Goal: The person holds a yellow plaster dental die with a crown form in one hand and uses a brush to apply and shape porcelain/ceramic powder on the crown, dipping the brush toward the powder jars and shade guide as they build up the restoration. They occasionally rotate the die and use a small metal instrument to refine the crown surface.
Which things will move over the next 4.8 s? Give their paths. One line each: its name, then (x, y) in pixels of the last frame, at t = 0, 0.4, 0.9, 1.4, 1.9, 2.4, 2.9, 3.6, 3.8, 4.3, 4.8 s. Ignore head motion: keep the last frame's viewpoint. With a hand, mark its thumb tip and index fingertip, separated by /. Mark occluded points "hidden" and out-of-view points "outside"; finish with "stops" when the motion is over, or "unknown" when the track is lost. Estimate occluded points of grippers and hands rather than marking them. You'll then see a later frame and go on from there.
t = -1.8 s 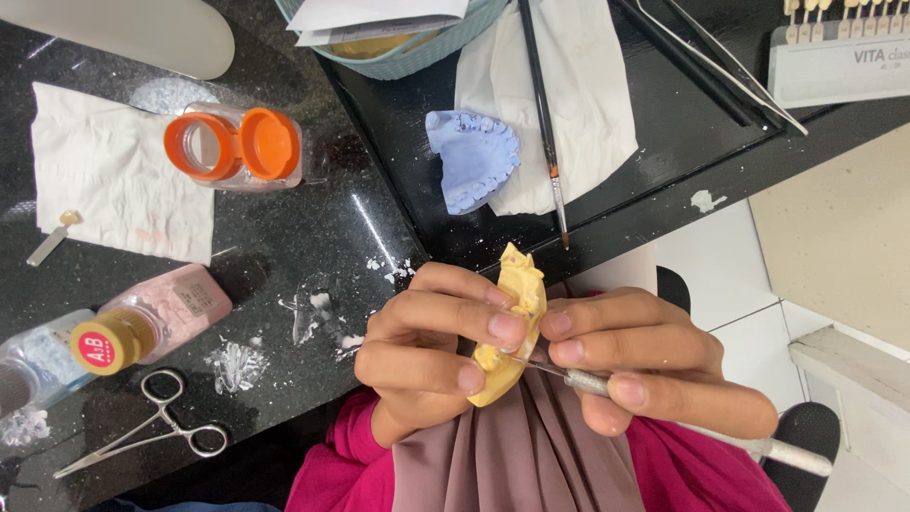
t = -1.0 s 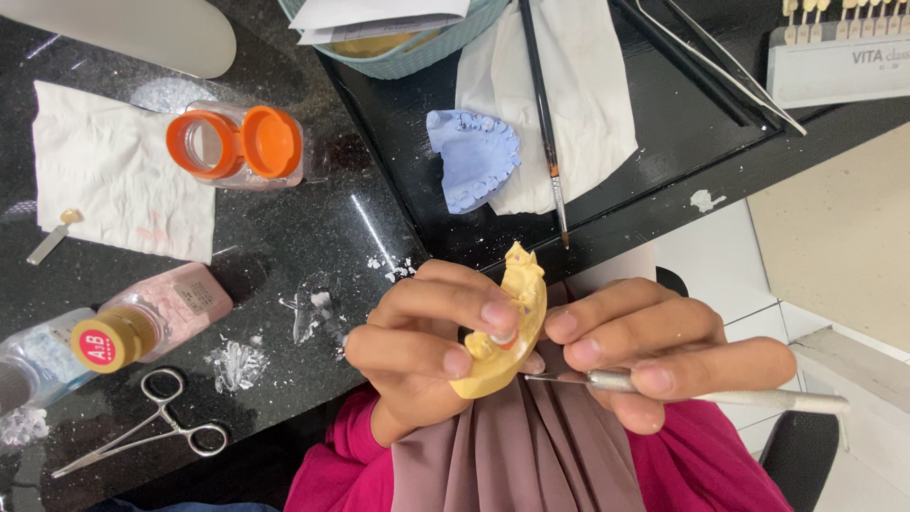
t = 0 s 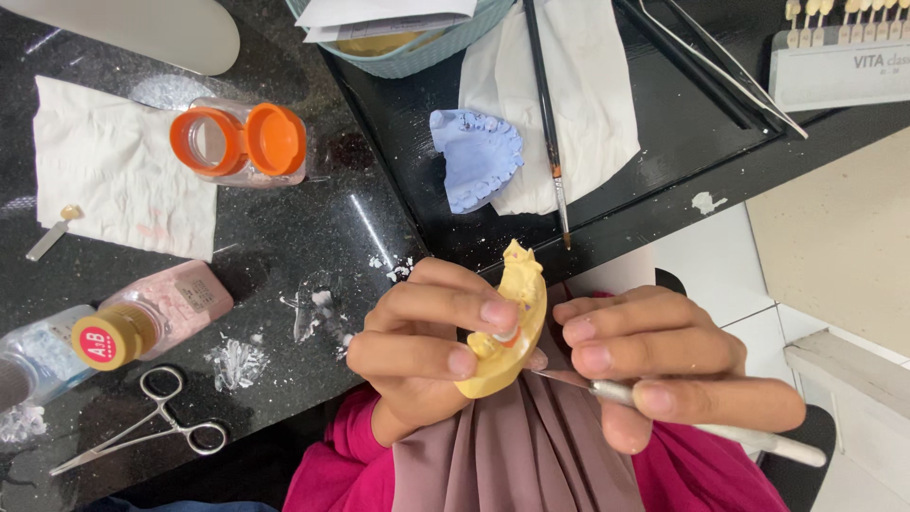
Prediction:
silver metal scalpel: (675, 414) (652, 414) (652, 410) (656, 407) (667, 408) (662, 408) (662, 408) (671, 411) (681, 414) (714, 120) (592, 111)
left hand: (548, 357)/(453, 355) (529, 368)/(471, 365) (522, 367)/(471, 365) (512, 368)/(471, 364) (538, 368)/(469, 359) (536, 366)/(469, 355) (538, 366)/(471, 352) (540, 363)/(473, 351) (544, 362)/(469, 347) (491, 374)/(492, 261) (496, 362)/(517, 259)
right hand: (644, 429)/(675, 376) (605, 416)/(643, 380) (593, 403)/(636, 375) (596, 390)/(643, 368) (607, 396)/(652, 366) (603, 407)/(650, 375) (591, 395)/(646, 372) (582, 385)/(641, 371) (599, 387)/(662, 367) (641, 184)/(650, 178) (604, 182)/(631, 129)

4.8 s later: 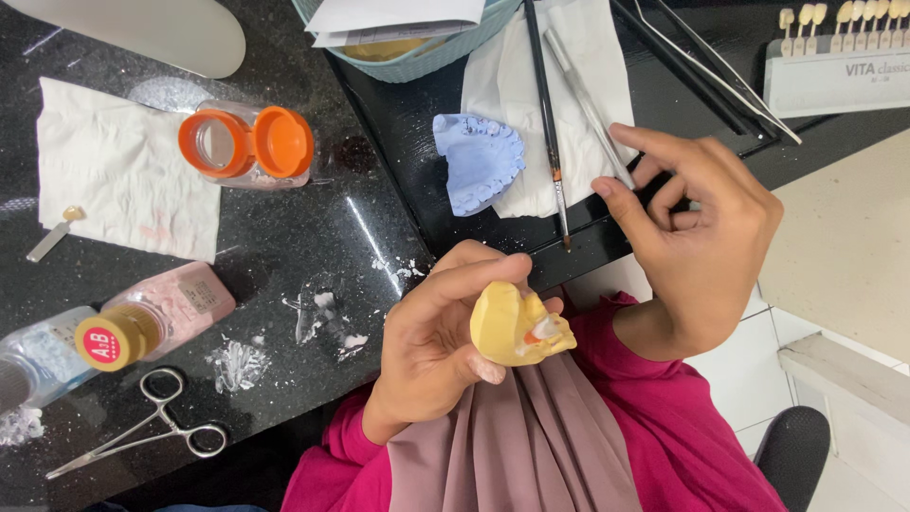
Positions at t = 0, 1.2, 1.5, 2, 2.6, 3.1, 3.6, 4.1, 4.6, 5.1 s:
yellow plaster dental model with crown: (515, 326) (546, 326) (546, 327) (548, 330) (549, 332) stops
left hand: (499, 363)/(519, 262) (518, 362)/(537, 284) (519, 362)/(536, 289) (518, 366)/(540, 292) (518, 365)/(541, 288) (521, 372)/(541, 296) (520, 366)/(544, 287) (520, 367)/(543, 293) (520, 369)/(542, 294) (529, 379)/(545, 316)
right hand: (603, 186)/(631, 135) (575, 347)/(570, 301) (572, 345)/(565, 301) (575, 348)/(569, 301) (574, 347)/(567, 303) (575, 348)/(569, 305) (580, 346)/(571, 303) (580, 344)/(569, 303) (575, 346)/(569, 303) (587, 353)/(593, 310)

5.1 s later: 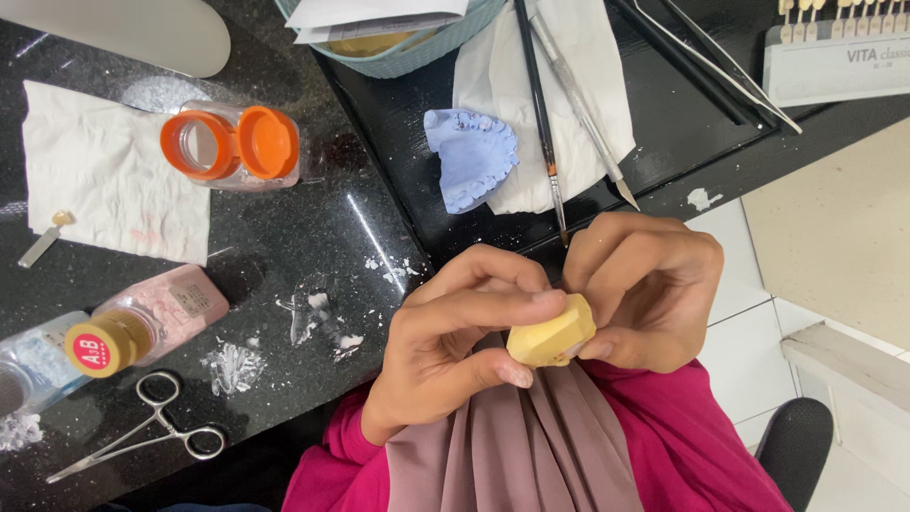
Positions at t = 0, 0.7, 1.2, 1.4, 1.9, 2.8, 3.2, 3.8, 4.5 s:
yellow plaster dental model with crown: (550, 331) (525, 329) (516, 323) (506, 319) (495, 321) (443, 329) (392, 333) (375, 287) (386, 274)
black-handled fine brush: (542, 110) (542, 110) (542, 110) (542, 110) (542, 110) (537, 96) (846, 90) (574, 55) (137, 99)
left hand: (524, 378)/(541, 312) (531, 372)/(512, 299) (519, 366)/(491, 282) (508, 364)/(477, 266) (503, 375)/(457, 270) (436, 386)/(409, 261) (463, 340)/(335, 350) (426, 313)/(319, 290) (437, 297)/(328, 276)
right hand: (583, 350)/(590, 305) (639, 396)/(584, 305) (624, 312)/(598, 244) (566, 189)/(590, 175) (557, 169)/(576, 134) (554, 143)/(537, 137) outside (504, 114)/(521, 67) (184, 171)/(167, 126)

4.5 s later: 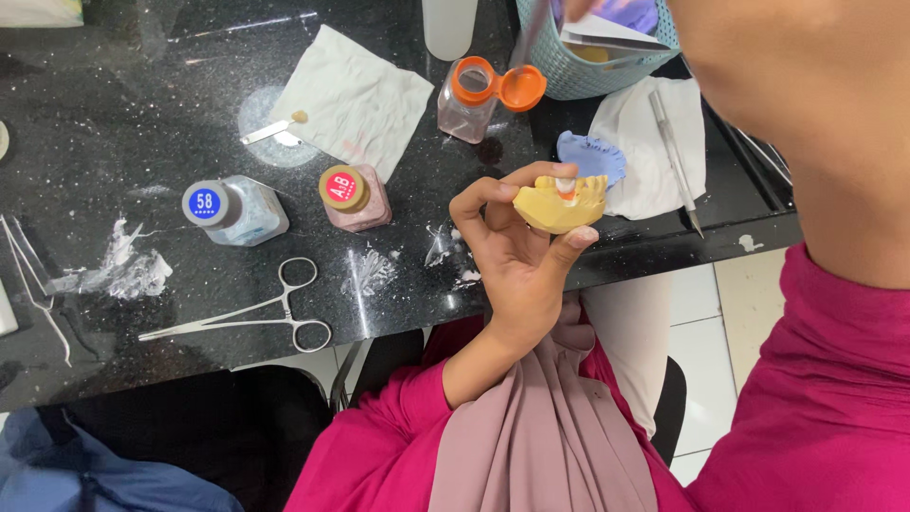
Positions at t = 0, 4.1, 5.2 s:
left hand: (591, 230)/(515, 197) (547, 214)/(511, 185) (595, 242)/(526, 189)
right hand: (593, 49)/(580, 31) outside (463, 57)/(483, 22)

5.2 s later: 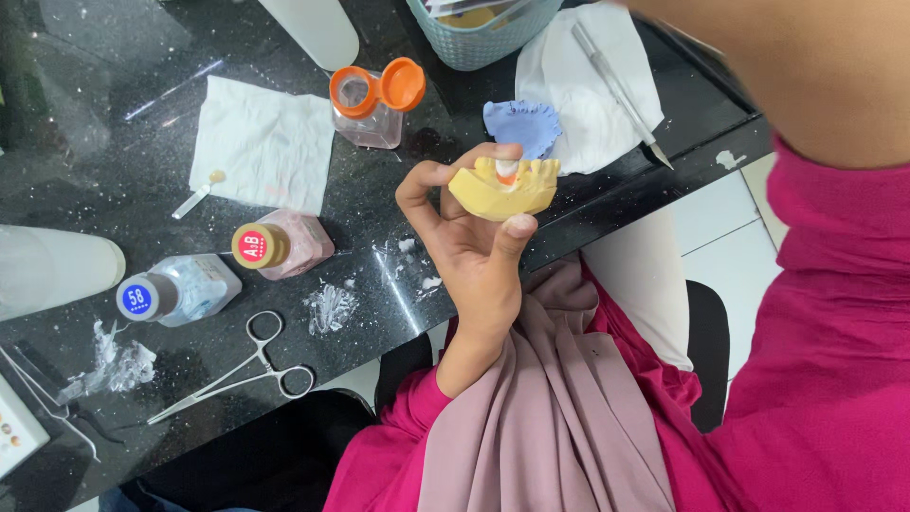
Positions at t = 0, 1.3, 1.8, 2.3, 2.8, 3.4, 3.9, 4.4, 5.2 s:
yellow plaster dental model with crown: (503, 189) (564, 188) (566, 188) (564, 185) (571, 203) (594, 217) (599, 219) (599, 216) (597, 224)
black-handled fine brush: hidden (539, 379) (556, 377) (649, 298) (809, 194) (816, 183) (804, 216) (805, 233) (804, 240)
left hand: (535, 213)/(452, 177) (600, 223)/(519, 192) (602, 224)/(523, 194) (598, 223)/(517, 180) (575, 237)/(541, 163) (599, 256)/(581, 185) (608, 262)/(583, 190) (604, 254)/(584, 187) (592, 259)/(585, 196)
right hand: (268, 89)/(289, 39) (502, 418)/(528, 364) (512, 404)/(531, 351) (749, 296)/(683, 266) outside/(846, 179) (725, 205)/(771, 179) (712, 214)/(766, 203) (703, 227)/(737, 220) (708, 231)/(761, 223)

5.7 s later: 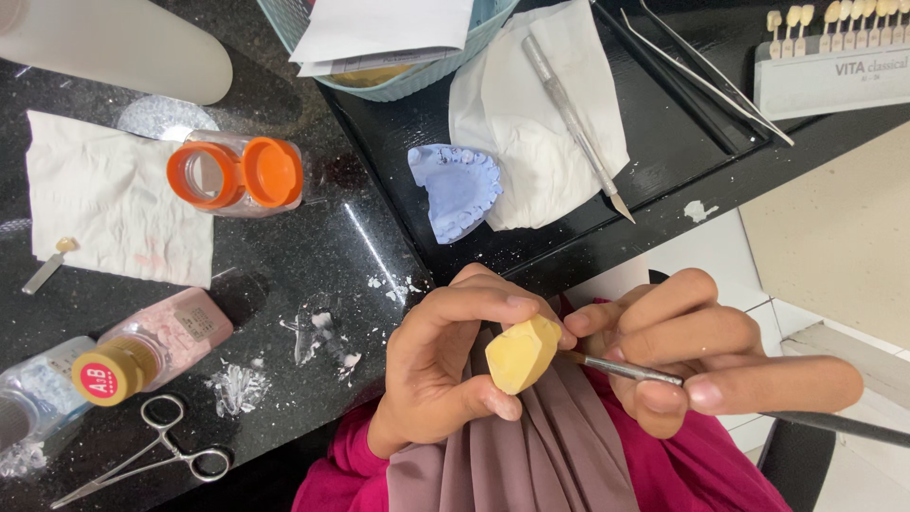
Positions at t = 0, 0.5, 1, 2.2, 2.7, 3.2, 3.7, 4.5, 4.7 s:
black-handled fine brush: (746, 404) (746, 414) (747, 412) (745, 406) (746, 419) (739, 423) (730, 431) stops
left hand: (517, 415)/(522, 307) (511, 417)/(517, 306) (516, 418)/(520, 311) (512, 402)/(511, 299) (507, 403)/(508, 298) (500, 406)/(506, 290) (490, 410)/(503, 283) stops
right hand: (649, 364)/(704, 364) (646, 369)/(701, 366) (643, 367)/(700, 368) (658, 369)/(703, 366) (645, 371)/(699, 372) (639, 381)/(695, 372) (628, 385)/(687, 386) stops

